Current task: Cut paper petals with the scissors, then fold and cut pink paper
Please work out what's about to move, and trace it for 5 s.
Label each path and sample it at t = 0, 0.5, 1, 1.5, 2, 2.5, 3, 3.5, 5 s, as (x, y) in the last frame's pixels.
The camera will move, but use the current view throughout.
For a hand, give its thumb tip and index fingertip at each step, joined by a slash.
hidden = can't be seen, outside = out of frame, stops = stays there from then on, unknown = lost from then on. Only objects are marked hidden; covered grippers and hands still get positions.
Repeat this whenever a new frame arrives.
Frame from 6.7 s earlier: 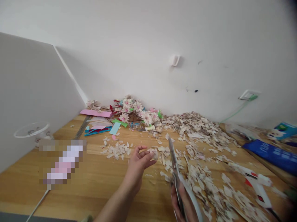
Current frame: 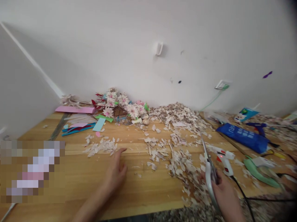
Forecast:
large scissors with white-grey handles: (208, 166) (191, 155) (176, 142) (174, 142) (175, 142) (174, 148) (174, 148) (175, 142) (163, 150)
heap of pale paper scraps: (182, 166) (182, 166) (174, 165) (171, 168) stops
left hand: (122, 165)/(125, 150) (150, 167)/(156, 154) (152, 162)/(156, 152) (150, 161)/(155, 155) (151, 160)/(154, 154) (150, 160)/(153, 154) (150, 161)/(154, 156) (155, 160)/(155, 155) (148, 154)/(138, 149)
right hand: (201, 172)/(203, 172) (186, 156)/(185, 158) (180, 152)/(181, 149) (177, 154)/(178, 151) (170, 153)/(173, 151) (178, 158)/(178, 155) (178, 163)/(178, 158) (176, 157)/(176, 152) (162, 160)/(164, 156)

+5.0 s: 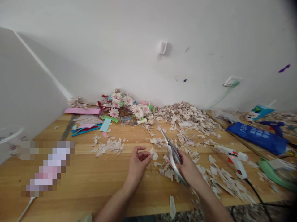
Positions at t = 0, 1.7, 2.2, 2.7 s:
large scissors with white-grey handles: (170, 150) (150, 161) stops
small pale paper petal: (154, 154) (136, 134) stops
left hand: (155, 155)/(145, 149) (135, 136)/(127, 136) stops
right hand: (170, 160)/(171, 157) (145, 172)/(145, 164) (144, 172)/(144, 165) (146, 176)/(146, 177)

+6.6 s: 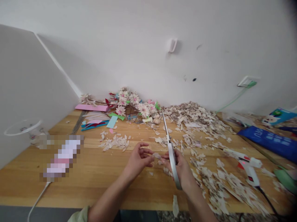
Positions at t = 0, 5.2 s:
large scissors with white-grey handles: (170, 147) (170, 171)
small pale paper petal: (157, 157) (148, 150)
left hand: (158, 155)/(148, 146) (147, 146)/(139, 143)
right hand: (162, 157)/(167, 153) (178, 196)/(171, 173)

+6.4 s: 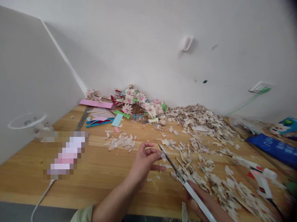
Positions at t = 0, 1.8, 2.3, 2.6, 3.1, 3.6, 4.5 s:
large scissors with white-grey handles: (183, 180) hidden (250, 193) (245, 187) (218, 173) (201, 160) (195, 155)
pale uncut petal piece: hidden hidden hidden hidden hidden (171, 148) (176, 160)
heap of pale paper scraps: (200, 178) (224, 191) (227, 185) (232, 190) hidden hidden hidden
left hand: (163, 151)/(153, 146) (214, 207)/(207, 180) (207, 193)/(208, 178) outside/(232, 221) (165, 146)/(170, 139) (168, 147)/(166, 141) (178, 163)/(166, 151)

